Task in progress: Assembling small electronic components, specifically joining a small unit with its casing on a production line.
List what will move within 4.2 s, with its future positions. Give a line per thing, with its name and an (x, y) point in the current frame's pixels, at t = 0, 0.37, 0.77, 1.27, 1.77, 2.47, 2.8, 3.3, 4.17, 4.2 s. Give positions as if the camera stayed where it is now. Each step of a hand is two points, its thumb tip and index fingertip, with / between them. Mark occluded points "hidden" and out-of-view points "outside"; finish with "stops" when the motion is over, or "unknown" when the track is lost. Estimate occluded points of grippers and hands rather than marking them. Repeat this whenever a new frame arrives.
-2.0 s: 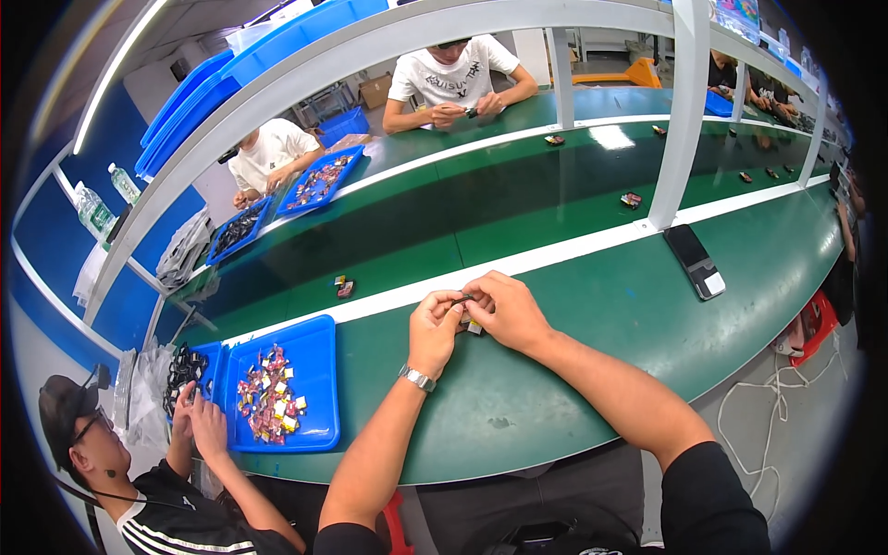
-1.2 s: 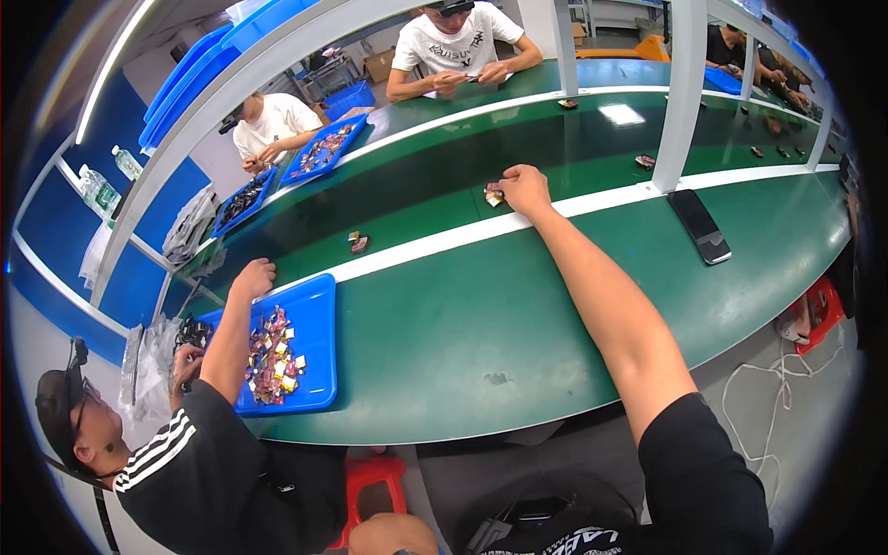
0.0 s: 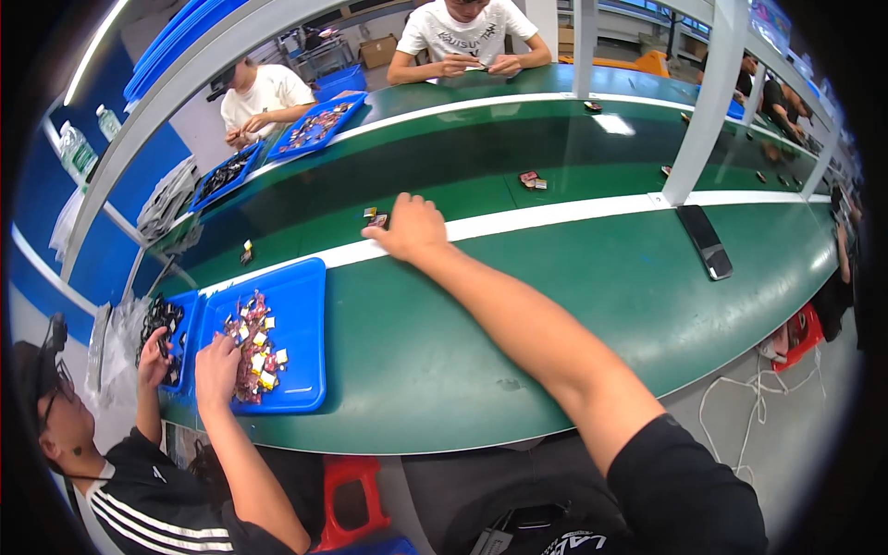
small electronic unit in black casing: (376, 219) (400, 205) (519, 225) (562, 218) (510, 256) (516, 251) (516, 247) stops
left hand: (234, 355)/(233, 357) (381, 540)/(428, 538) outside (511, 549)/(475, 546) (462, 250)/(477, 255) (484, 263)/(488, 237) (486, 267)/(490, 241) (474, 260)/(481, 243) stops
right hand: (373, 233)/(407, 211) (401, 215)/(414, 194) (489, 242)/(498, 213) (490, 249)/(490, 211) (489, 278)/(469, 228) (497, 270)/(494, 261) (498, 266)/(496, 264) (491, 270)/(488, 265) (484, 270)/(478, 259) (484, 270)/(478, 259)

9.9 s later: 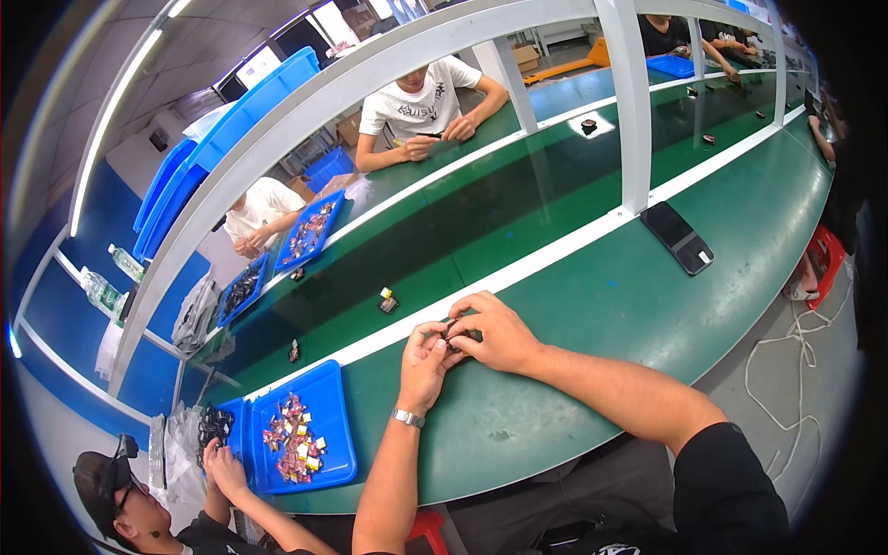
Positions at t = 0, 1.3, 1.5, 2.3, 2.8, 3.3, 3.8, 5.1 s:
small electronic unit in black casing: (452, 334) (443, 332) (443, 335) (425, 340) (427, 340) (439, 345) (447, 335) (453, 335)
right hand: (459, 343)/(458, 339) (457, 343)/(448, 337) (458, 343)/(448, 336) (460, 339)/(454, 331) (459, 337)/(457, 331) (459, 333)/(454, 320) (460, 332)/(456, 320) (455, 337)/(450, 326)

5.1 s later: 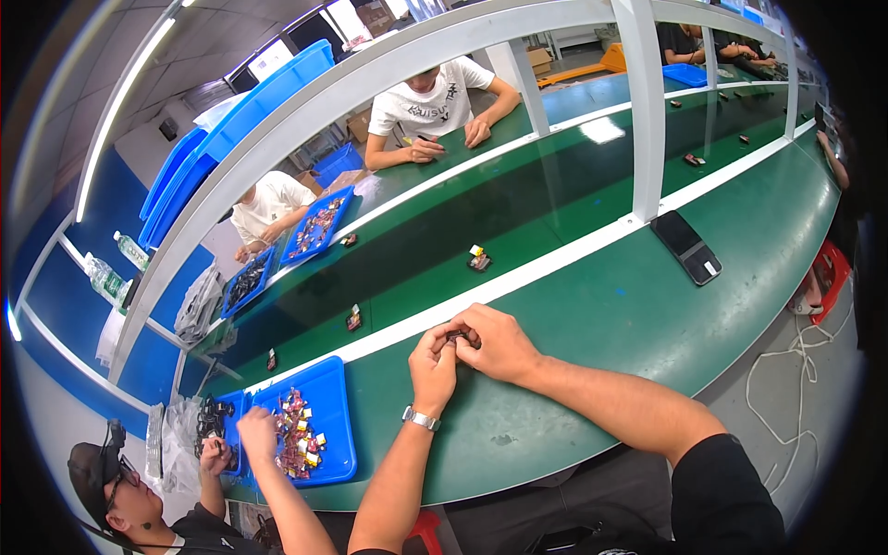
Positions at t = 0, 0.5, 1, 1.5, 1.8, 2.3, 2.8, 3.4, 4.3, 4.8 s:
small electronic unit in black casing: (462, 337) (461, 340) (503, 244) (587, 223) stops
small electronic unit in black casing: (480, 259) (480, 259) (480, 259) (435, 298) (369, 390) (419, 417) (398, 406) (409, 390) (437, 376) (435, 372)
left hand: (450, 343)/(455, 325) (451, 339)/(456, 324) (446, 334)/(445, 316) (447, 333)/(450, 320) (440, 326)/(447, 318) (451, 332)/(473, 329) (458, 335)/(463, 317) (465, 343)/(467, 319) (458, 340)/(463, 321) (458, 339)/(462, 320)
right hand: (461, 338)/(456, 327) (461, 342)/(455, 330) (538, 217)/(544, 208) (504, 258)/(518, 224) (492, 284)/(486, 247) (488, 354)/(447, 314) (480, 344)/(478, 336) (477, 340)/(476, 338) (473, 344)/(468, 339) (471, 343)/(464, 338)

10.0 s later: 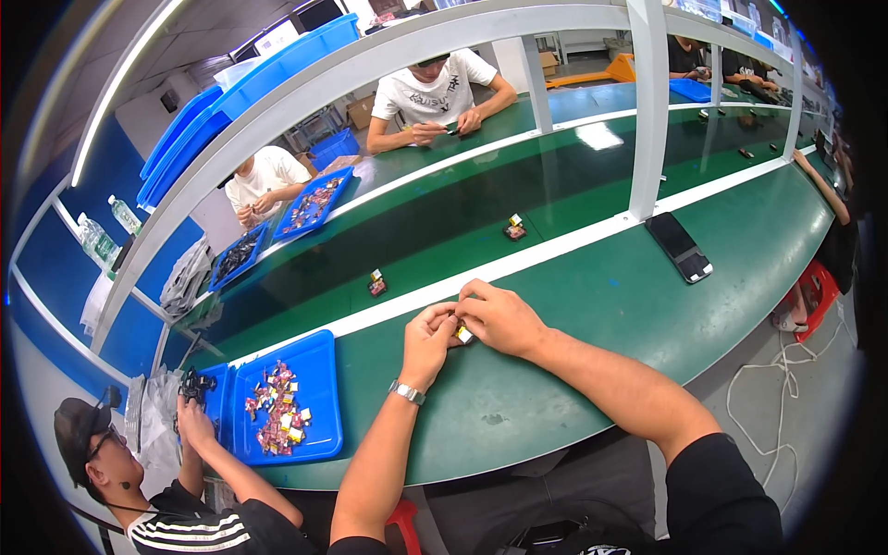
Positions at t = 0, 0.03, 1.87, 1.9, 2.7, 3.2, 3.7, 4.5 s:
small electronic unit in black casing: (461, 332) (460, 332) (462, 330) (462, 330) (474, 318) (486, 267) (520, 222) (520, 222)
small electronic unit in black casing: (515, 229) (515, 229) (515, 229) (515, 229) (515, 229) (515, 229) (575, 205) (459, 323)
right hand: (466, 316)/(463, 310) (465, 316)/(463, 310) (467, 323)/(465, 316) (466, 323)/(465, 316) (467, 315)/(461, 303) (485, 260)/(486, 252) (565, 213)/(584, 196) (469, 319)/(461, 300)

